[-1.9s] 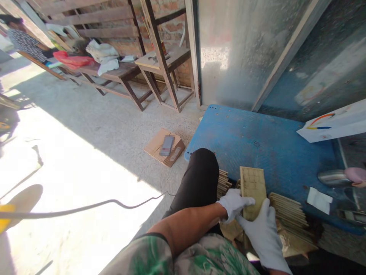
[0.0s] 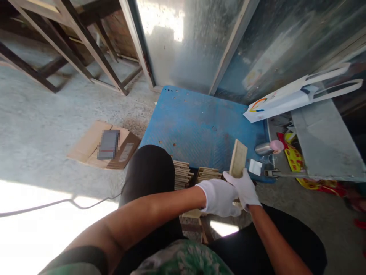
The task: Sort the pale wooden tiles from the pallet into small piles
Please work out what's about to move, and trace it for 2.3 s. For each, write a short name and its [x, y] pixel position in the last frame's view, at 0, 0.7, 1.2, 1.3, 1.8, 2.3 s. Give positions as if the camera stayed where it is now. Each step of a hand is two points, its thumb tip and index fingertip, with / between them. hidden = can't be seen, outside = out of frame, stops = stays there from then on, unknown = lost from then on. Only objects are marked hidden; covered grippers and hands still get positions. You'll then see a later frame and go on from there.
pale rectangular wooden tile: [238, 160] [233, 146] stops
left hand: [240, 216]/[233, 204] [219, 215]/[225, 204] [223, 216]/[230, 210] [223, 215]/[232, 212] [218, 212]/[222, 206] [218, 205]/[219, 204]
right hand: [226, 174]/[237, 168] [222, 150]/[245, 147] [220, 150]/[241, 146] [220, 150]/[241, 146] [240, 154]/[252, 151] [236, 198]/[256, 190]

